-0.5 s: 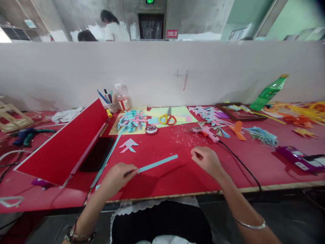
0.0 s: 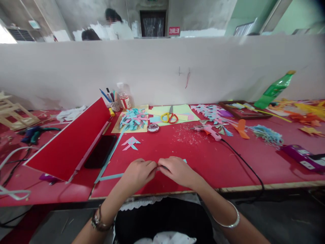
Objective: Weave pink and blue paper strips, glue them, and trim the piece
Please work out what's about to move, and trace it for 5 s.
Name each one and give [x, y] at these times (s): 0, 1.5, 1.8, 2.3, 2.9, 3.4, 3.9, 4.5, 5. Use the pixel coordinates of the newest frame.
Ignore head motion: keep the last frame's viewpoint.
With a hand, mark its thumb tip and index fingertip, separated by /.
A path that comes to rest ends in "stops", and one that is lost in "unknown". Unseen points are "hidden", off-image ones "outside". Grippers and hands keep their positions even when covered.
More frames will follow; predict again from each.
light blue paper strip: [144, 169] [145, 171] [146, 171] [151, 161] [152, 162] [153, 164] [172, 151] [157, 154] [156, 155]
left hand: [153, 168]/[153, 170] [152, 168]/[150, 173] [157, 168]/[156, 169] [137, 158]/[137, 164] [151, 164]/[150, 162] [152, 165]/[145, 170] [124, 150]/[124, 157] [143, 138]/[149, 136] [151, 134]/[154, 138]
right hand: [160, 167]/[162, 171] [192, 151]/[191, 156] [167, 166]/[169, 170] [177, 159]/[180, 166] [172, 162]/[171, 166] [182, 153]/[179, 152] [190, 151]/[189, 156] [167, 160]/[169, 168] [163, 167]/[167, 174]

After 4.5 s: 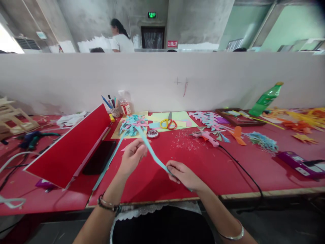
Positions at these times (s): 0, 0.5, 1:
left hand: [144, 143]/[149, 142] [152, 140]/[154, 144] [151, 139]/[153, 141]
right hand: [167, 166]/[169, 173] [163, 173]/[167, 180] [164, 168]/[167, 177]

